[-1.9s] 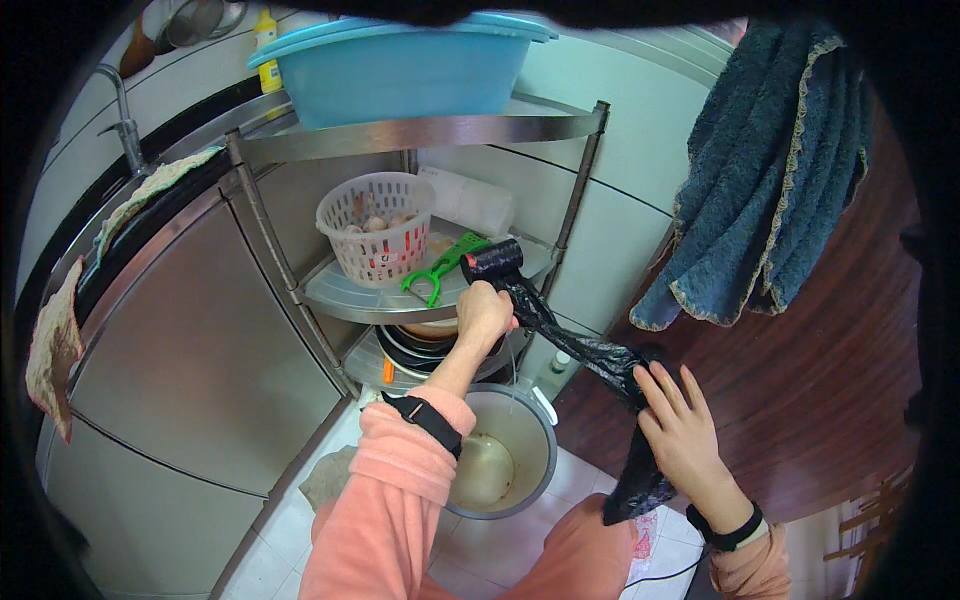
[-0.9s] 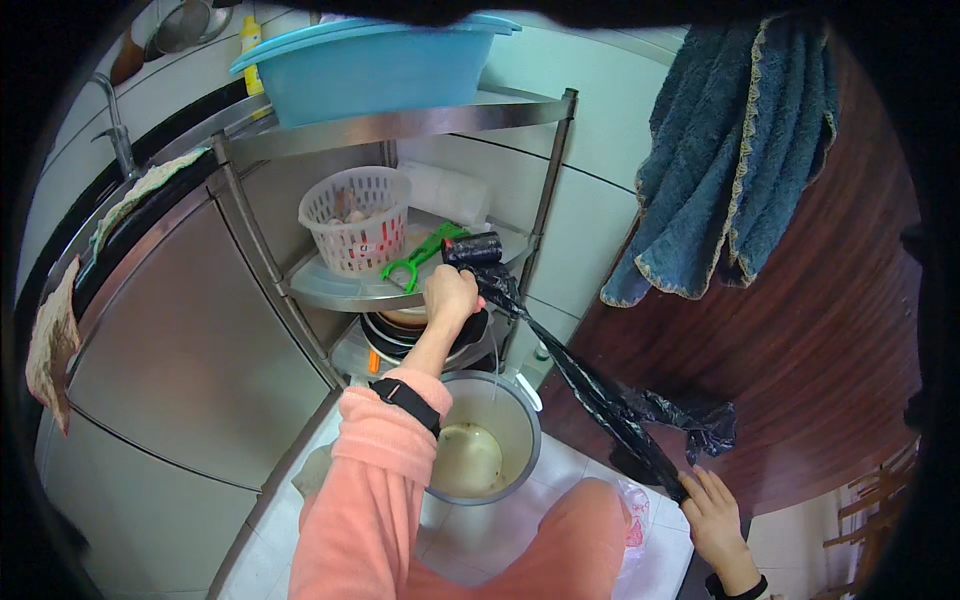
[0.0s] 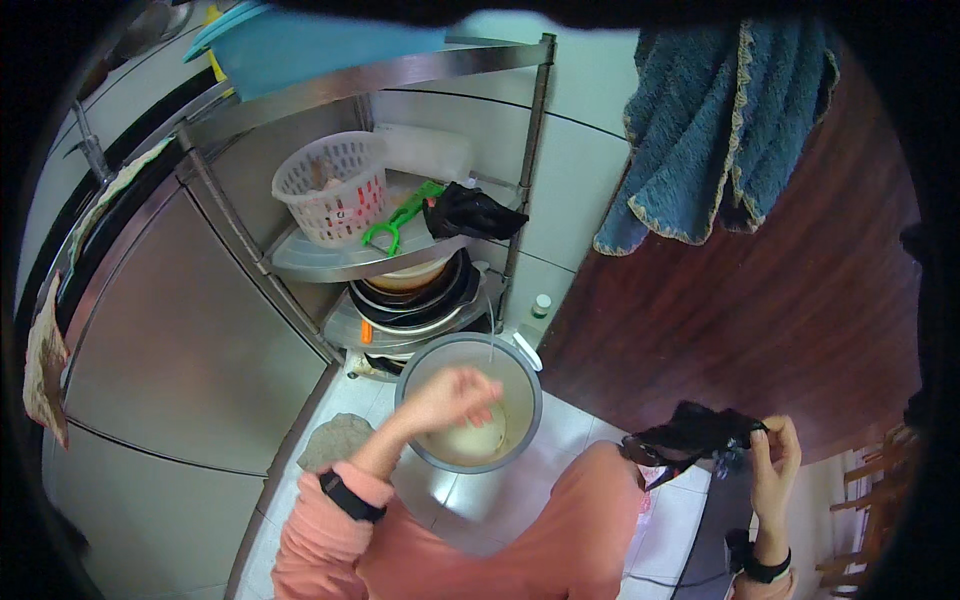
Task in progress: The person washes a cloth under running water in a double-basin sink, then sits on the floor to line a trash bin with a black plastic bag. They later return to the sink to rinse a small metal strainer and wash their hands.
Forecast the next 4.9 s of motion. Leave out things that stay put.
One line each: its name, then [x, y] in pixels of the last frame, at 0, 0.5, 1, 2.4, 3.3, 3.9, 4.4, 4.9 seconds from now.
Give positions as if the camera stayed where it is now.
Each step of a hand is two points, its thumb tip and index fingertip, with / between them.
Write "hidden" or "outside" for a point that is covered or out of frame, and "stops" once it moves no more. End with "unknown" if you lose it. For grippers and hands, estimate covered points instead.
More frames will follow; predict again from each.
black trash bag: [693, 438] [621, 395] [457, 387] [435, 416] [461, 474] [447, 470] stops
round trash bin: [468, 405] [468, 405] hidden [479, 394] [471, 476] [473, 480] stops
gray bin rim ring: [468, 402] [468, 402] hidden [474, 395] [465, 471] [467, 473] [467, 470] [471, 454]
left hand: [498, 393]/[490, 389] [479, 415]/[480, 405] [304, 407]/[307, 412] [352, 435]/[355, 413] [428, 501]/[425, 488] [405, 470]/[398, 453] [402, 466]/[395, 447] [403, 480]/[393, 431]
right hand: [757, 434]/[759, 442] [750, 317]/[745, 320] [550, 447]/[548, 428] [541, 420]/[547, 410] [538, 464]/[552, 442] [544, 461]/[552, 451] [537, 462]/[549, 457] [549, 452]/[560, 445]

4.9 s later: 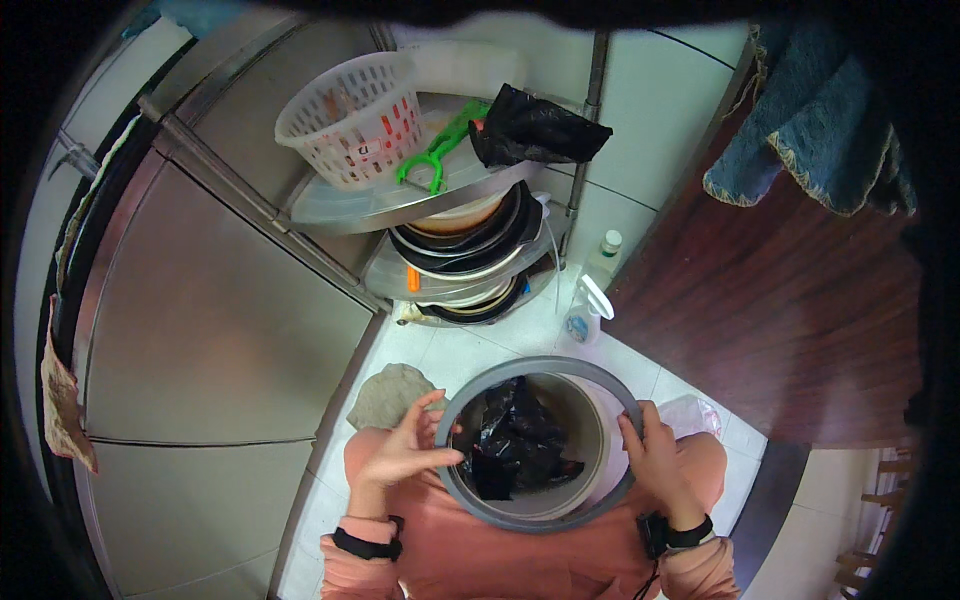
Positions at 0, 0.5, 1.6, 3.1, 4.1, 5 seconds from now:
black trash bag: [514, 441] [520, 431] [520, 434] [528, 425] [526, 441] [538, 443]
gray bin rim ring: [540, 444] [672, 429] [630, 444] stops
left hand: [458, 456]/[447, 396] [502, 467]/[511, 448] [495, 440]/[486, 427] [445, 403]/[455, 402] [493, 533]/[507, 523] [490, 551]/[496, 526]
right hand: [621, 422]/[632, 413] [717, 403]/[719, 410] [586, 423]/[584, 415] [599, 391]/[588, 397] [600, 476]/[606, 474] [602, 495]/[602, 496]

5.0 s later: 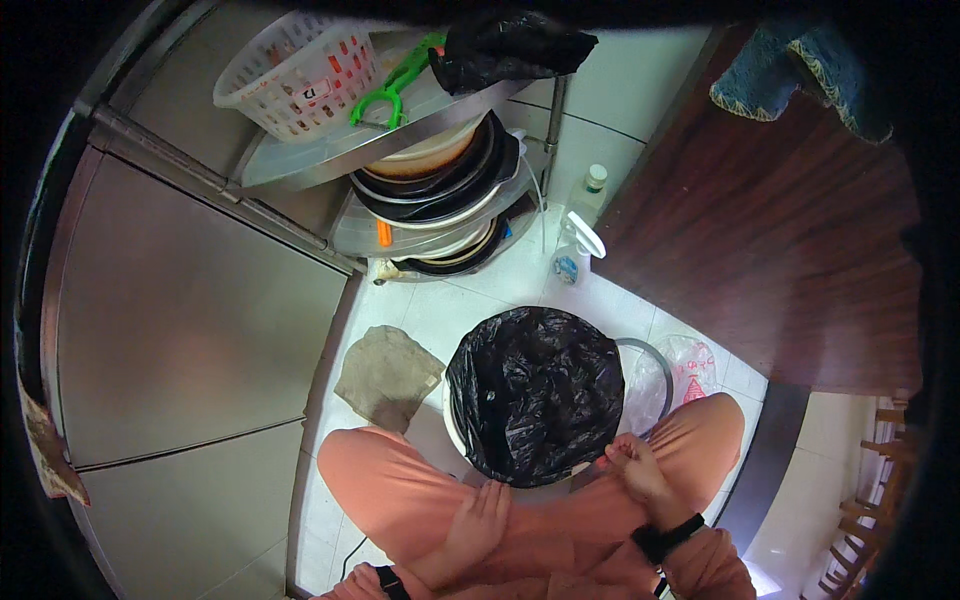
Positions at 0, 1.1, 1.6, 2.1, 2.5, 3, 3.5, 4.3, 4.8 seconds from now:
black trash bag: [535, 396] [539, 386] [538, 387] [530, 385] [526, 382] [531, 366] stops
left hand: [498, 517]/[501, 490] [477, 464]/[450, 437] [473, 419]/[435, 407] [444, 412]/[454, 424] [442, 411]/[449, 412] [443, 385]/[448, 397] [518, 368]/[517, 351] [511, 376]/[507, 348] [512, 371]/[504, 342]
right hand: [608, 448]/[608, 448] [601, 444]/[603, 446] [601, 448]/[604, 452] [603, 455]/[607, 455] [583, 458]/[584, 456] [571, 438]/[574, 430] [549, 386]/[546, 375] [547, 423]/[541, 419] [557, 380]/[557, 339]

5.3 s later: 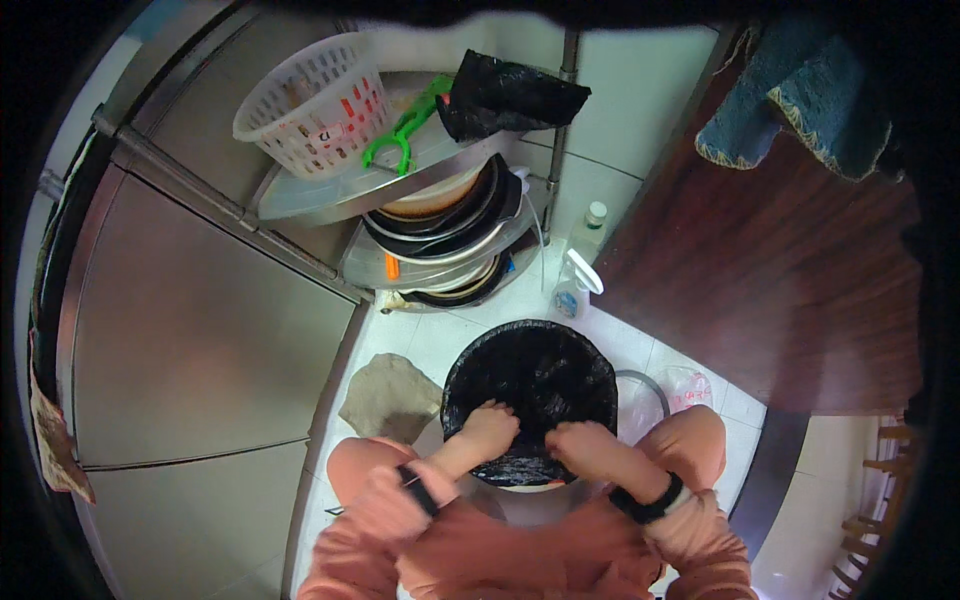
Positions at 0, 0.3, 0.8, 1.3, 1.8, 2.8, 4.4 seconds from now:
clear plastic bag with red print: [674, 394] [674, 394] [674, 394] [674, 394] [674, 394] [679, 414] [559, 352]
left hand: [511, 433]/[509, 430] [502, 497]/[503, 483] [506, 513]/[503, 508] [537, 460]/[516, 448] [523, 473]/[504, 454] [541, 471]/[554, 441] [430, 384]/[460, 362]
right hand: [557, 456]/[556, 450] [566, 492]/[564, 484] [564, 507]/[564, 504] [522, 424]/[521, 422] [536, 436]/[537, 421] [688, 456]/[683, 461] [657, 439]/[707, 346]

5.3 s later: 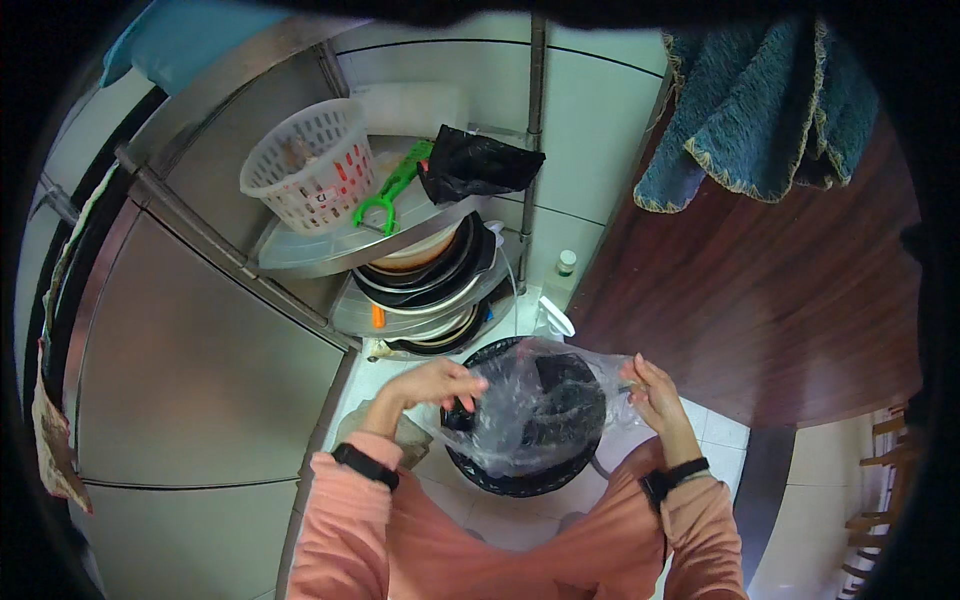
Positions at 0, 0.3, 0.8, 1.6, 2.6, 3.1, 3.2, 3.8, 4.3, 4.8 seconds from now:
black trash bag: [522, 424] [522, 424] [522, 424] [522, 424] [516, 463] [518, 458] [518, 460] [515, 458] [504, 469] [495, 464]
round trash bin: [522, 424] [522, 424] [522, 424] [522, 424] [516, 463] [518, 458] [518, 460] [515, 458] [504, 469] [495, 464]
clear plastic bag with red print: [531, 402] [525, 385] [521, 415] [522, 439] [531, 435] [526, 432] [527, 435] [527, 439] [509, 449] [496, 443]
left hand: [493, 389]/[482, 406] [466, 344]/[455, 367] [459, 380]/[455, 400] [451, 466]/[459, 468] [477, 382]/[487, 387] [455, 389]/[465, 390] [459, 388]/[469, 388] [475, 379]/[483, 382] [452, 417]/[460, 420] [422, 422]/[429, 425]
right hand: [634, 365]/[621, 372] [598, 349]/[584, 351] [595, 373]/[588, 381] [600, 447]/[591, 450] [599, 482]/[574, 488] [589, 463]/[561, 475] [591, 471]/[561, 485] [582, 493]/[551, 502] [576, 489]/[550, 498] [577, 498]/[573, 496]

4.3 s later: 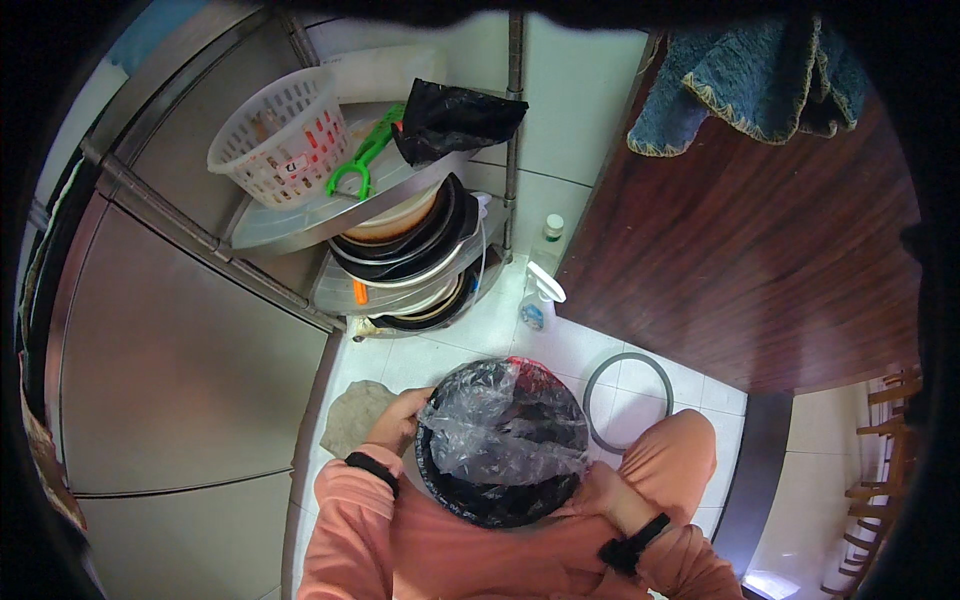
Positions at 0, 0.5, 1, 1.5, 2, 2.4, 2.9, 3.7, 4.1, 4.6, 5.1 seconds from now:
black trash bag: [501, 447] [493, 442] [493, 425] stops
round trash bin: [501, 447] [497, 441] [501, 423] stops
clear plastic bag with red print: [504, 424] [491, 418] [493, 410] [487, 412] [488, 417] [491, 403] [493, 390] [485, 394] [484, 398] [479, 398] [501, 365]
left hand: [443, 395]/[452, 397] [412, 402]/[420, 404] [399, 417]/[406, 408] [392, 426]/[392, 421] [401, 427]/[403, 425] [404, 418]/[413, 411] [413, 401]/[420, 391] [385, 387]/[414, 392] [385, 397]/[423, 402] [379, 393]/[410, 399] [419, 385]/[408, 385]
right hand: [576, 463]/[550, 473] [578, 472]/[573, 470] [581, 456]/[589, 437] [574, 428]/[573, 418] [568, 457]/[561, 442] [574, 457]/[569, 432] [583, 428]/[579, 416] [587, 416]/[581, 415] [579, 440]/[578, 431] [565, 458]/[558, 443] [553, 438]/[550, 403]

